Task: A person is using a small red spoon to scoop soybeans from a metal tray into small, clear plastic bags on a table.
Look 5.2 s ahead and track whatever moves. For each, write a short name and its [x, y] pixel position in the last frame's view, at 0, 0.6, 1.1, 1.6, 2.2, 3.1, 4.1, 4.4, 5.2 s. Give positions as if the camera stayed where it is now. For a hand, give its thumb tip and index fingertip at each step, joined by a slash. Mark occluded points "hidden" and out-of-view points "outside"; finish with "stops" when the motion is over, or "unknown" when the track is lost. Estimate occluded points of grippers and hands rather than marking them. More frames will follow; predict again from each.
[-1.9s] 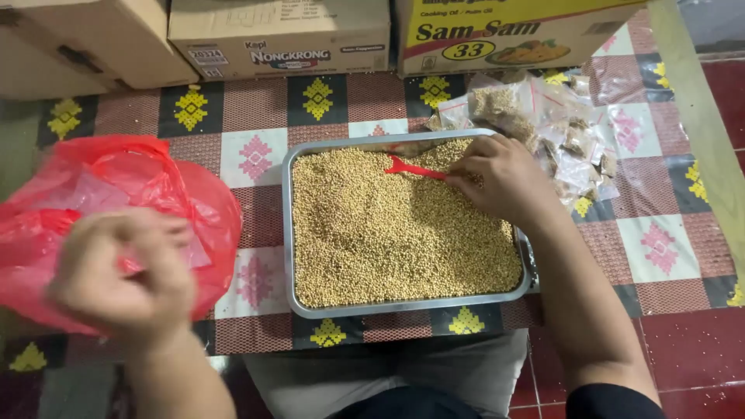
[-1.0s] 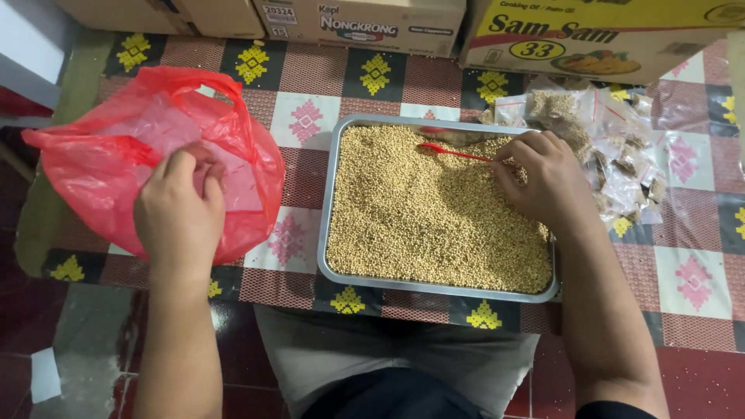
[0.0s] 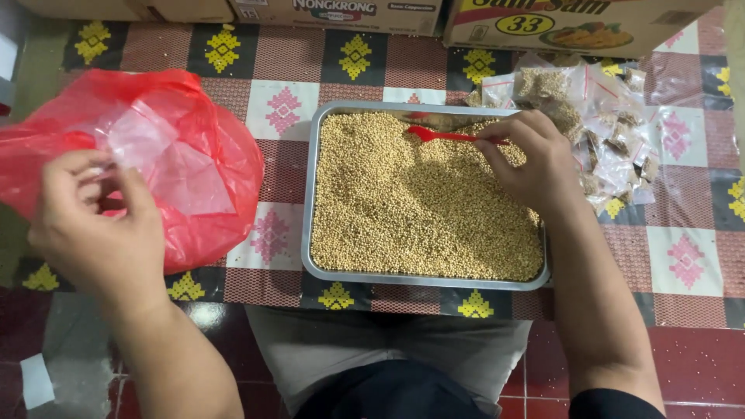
small red plastic spoon: [452, 136] [457, 137] [465, 136] [488, 125] [473, 144] [488, 133] [471, 145] [484, 142] [478, 142]
small clear zip bag: [134, 142] [201, 174] [416, 98] [398, 97] [392, 114] [406, 131] [408, 143] [406, 135] [412, 134]
left hand: [123, 173]/[107, 166] [198, 208]/[173, 207] [413, 129]/[422, 116] [410, 105]/[401, 78] [402, 105]/[402, 98] [418, 127]/[406, 128] [441, 166]/[423, 126] [437, 156]/[428, 125] [432, 149]/[425, 119]
right hand: [479, 143]/[485, 137] [480, 144]/[484, 136] [482, 149]/[479, 138] [513, 119]/[505, 119] [504, 127]/[487, 134] [544, 110]/[520, 118] [501, 151]/[496, 148] [528, 152]/[517, 148] [513, 120]/[494, 131]

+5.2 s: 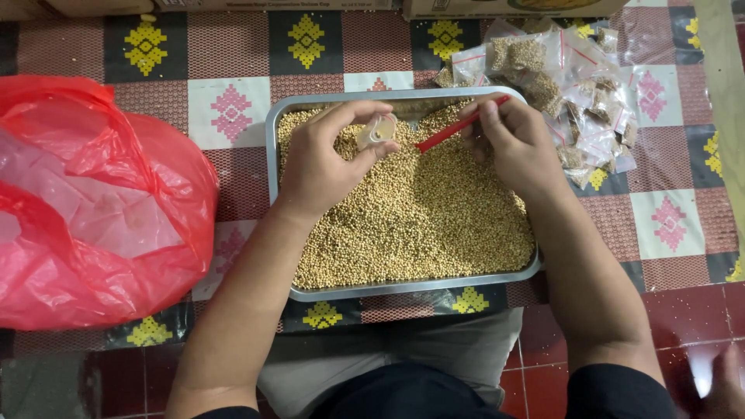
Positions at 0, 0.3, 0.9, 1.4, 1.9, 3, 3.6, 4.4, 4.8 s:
small red plastic spoon: [449, 130] [470, 118] [478, 122] [491, 115] [452, 123] [497, 122] [431, 128] stops
small clear zip bag: [377, 133] [382, 142] [386, 151] [387, 138] [385, 127] [396, 142] [407, 146] [420, 157] [416, 156]
left hand: [401, 148]/[390, 114] [401, 155]/[393, 118] [396, 157]/[397, 126] [409, 159]/[394, 124] [400, 140]/[392, 113] [403, 154]/[402, 128] [403, 145]/[408, 104] [424, 178]/[418, 163] [420, 173]/[416, 148]
right hand: [485, 102]/[466, 116] [524, 86]/[502, 102] [540, 111]/[516, 117] [556, 108]/[529, 103] [482, 110]/[468, 113] [568, 125]/[539, 112] [431, 156]/[432, 128] [453, 160]/[455, 160] [443, 166]/[447, 166]

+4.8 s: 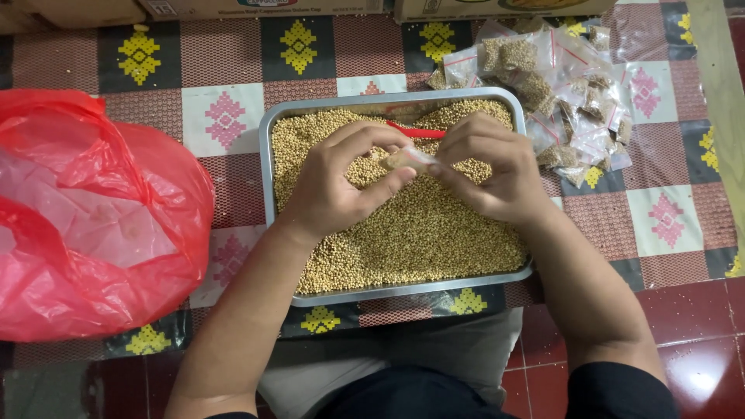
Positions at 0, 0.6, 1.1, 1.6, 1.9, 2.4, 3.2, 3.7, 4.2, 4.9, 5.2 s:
small red plastic spoon: [426, 133] [426, 133] [426, 133] [426, 133] [426, 133] [426, 133] [426, 133] [426, 133] [425, 121] [416, 124] [411, 130]
small clear zip bag: [409, 159] [411, 168] [413, 178] [412, 166] [415, 155] [422, 154] [434, 128] [530, 90] stops
left hand: [412, 177]/[407, 152] [405, 169]/[400, 166] [411, 181]/[407, 180] [402, 165]/[398, 163] [410, 165]/[408, 156] [404, 174]/[411, 146] [403, 166]/[401, 131] [398, 151]/[392, 119] [362, 116]/[354, 96] [351, 110]/[347, 98] [388, 140]/[389, 129]
right hand: [436, 169]/[440, 169] [424, 176]/[430, 161] [423, 183]/[426, 173] [426, 167]/[432, 154] [435, 159]/[443, 152] [421, 182]/[420, 153] [447, 146]/[445, 125] [561, 67]/[555, 69] [466, 128]/[470, 121] [463, 131]/[474, 123] [453, 132]/[448, 128]

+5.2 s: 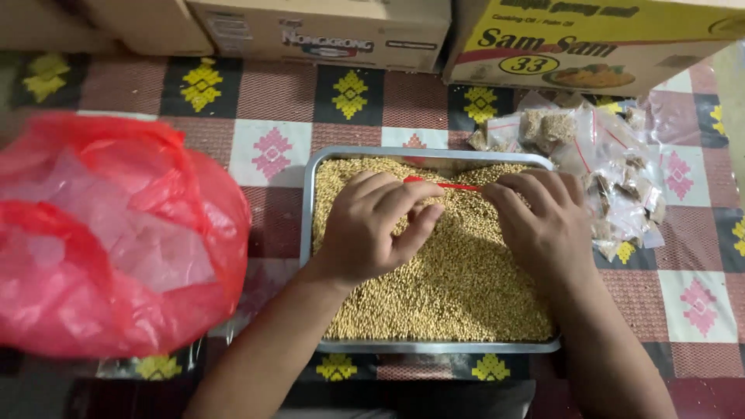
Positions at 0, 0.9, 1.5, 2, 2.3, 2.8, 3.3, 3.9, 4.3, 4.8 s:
small red plastic spoon: [452, 186] [455, 189] [455, 197] [454, 201] [482, 202] [475, 196] [486, 201] [515, 199] [503, 222] [531, 207]
small clear zip bag: hidden hidden [111, 243] [151, 258] [448, 165] [428, 181] [416, 176] [418, 188] [424, 191] [426, 176]
left hand: [434, 199]/[433, 186] [173, 241]/[122, 209] [128, 240]/[107, 247] [146, 276]/[75, 276] [416, 193]/[446, 170] [430, 174]/[423, 170] [415, 168]/[418, 163] [421, 185]/[426, 172] [441, 208]/[429, 181] [437, 191]/[427, 165]
right hand: [491, 192]/[488, 188] [501, 186]/[496, 181] [495, 186]/[496, 183] [490, 192]/[491, 186] [484, 200]/[479, 190] [496, 184]/[487, 180] [520, 171]/[507, 176] [551, 174]/[536, 175] [524, 202]/[523, 205] [571, 196]/[560, 187]

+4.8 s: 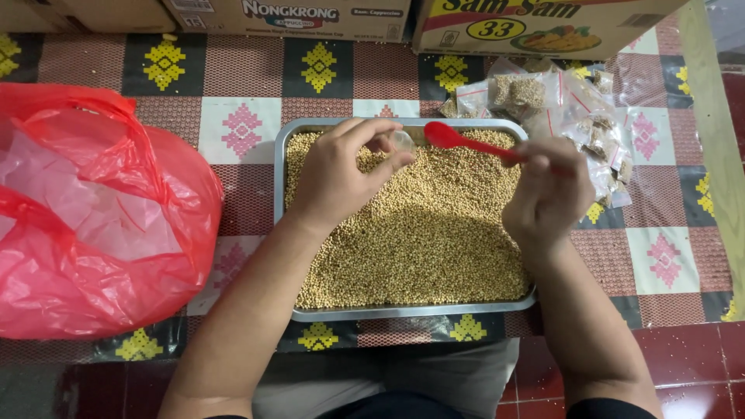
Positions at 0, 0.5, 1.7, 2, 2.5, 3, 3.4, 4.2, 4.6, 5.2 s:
small red plastic spoon: [487, 148] [454, 161] [437, 162] [438, 176] stops
small clear zip bag: [400, 143] [395, 140] [391, 149] [419, 189] [426, 180] [429, 177] [434, 181] [434, 187] [433, 193] [502, 110]
left hand: [412, 158]/[401, 132] [404, 147]/[398, 125] [409, 144]/[391, 132] [431, 187]/[422, 173] [440, 205]/[430, 184] [438, 200]/[432, 175] [428, 184]/[424, 183] [433, 194]/[426, 191] [429, 200]/[423, 195] [429, 179]/[428, 135]
right hand: [539, 153]/[529, 145] [480, 144]/[470, 150] [453, 167]/[448, 157] [434, 205]/[431, 191] [467, 168]/[468, 170] [453, 181]/[460, 175] [443, 184]/[457, 174] [441, 193]/[449, 187] [439, 202]/[443, 191] [519, 113]/[524, 106]

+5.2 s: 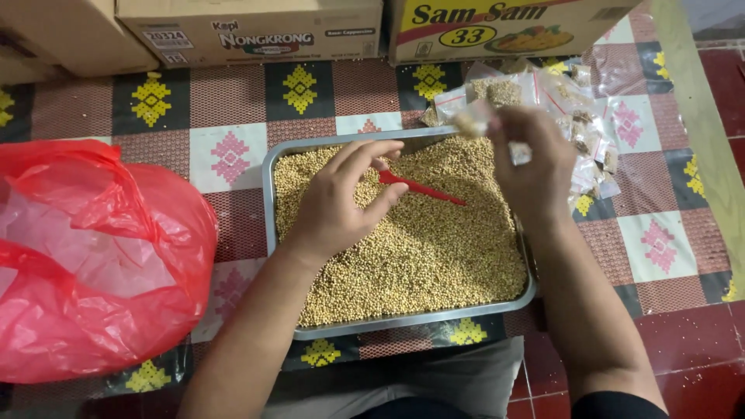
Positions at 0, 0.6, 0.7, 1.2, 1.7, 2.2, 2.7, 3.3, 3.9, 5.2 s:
small red plastic spoon: [420, 189] [420, 189] [420, 189] [420, 189] [409, 188] [407, 186] [429, 163] [422, 160] [428, 176] [444, 185]
small clear zip bag: [475, 119] [509, 116] stops
small clear zip bag: hidden hidden hidden hidden hidden [95, 271] [385, 168] [388, 154] [369, 149] [381, 188]
left hand: [409, 192]/[403, 151] [371, 150]/[368, 127] [371, 156]/[363, 123] [65, 252]/[63, 243] [140, 250]/[97, 230] [89, 280]/[62, 253] [376, 152]/[380, 130] [386, 167]/[387, 170] [370, 152]/[375, 149] [405, 198]/[390, 168]
right hand: [492, 119]/[496, 113] [531, 102]/[544, 91] [530, 113]/[555, 89] [427, 199]/[433, 181] [431, 195]/[435, 183] [429, 192]/[432, 183] [444, 165]/[451, 156] [452, 162]/[447, 154] [449, 162]/[443, 165] [484, 177]/[486, 176]

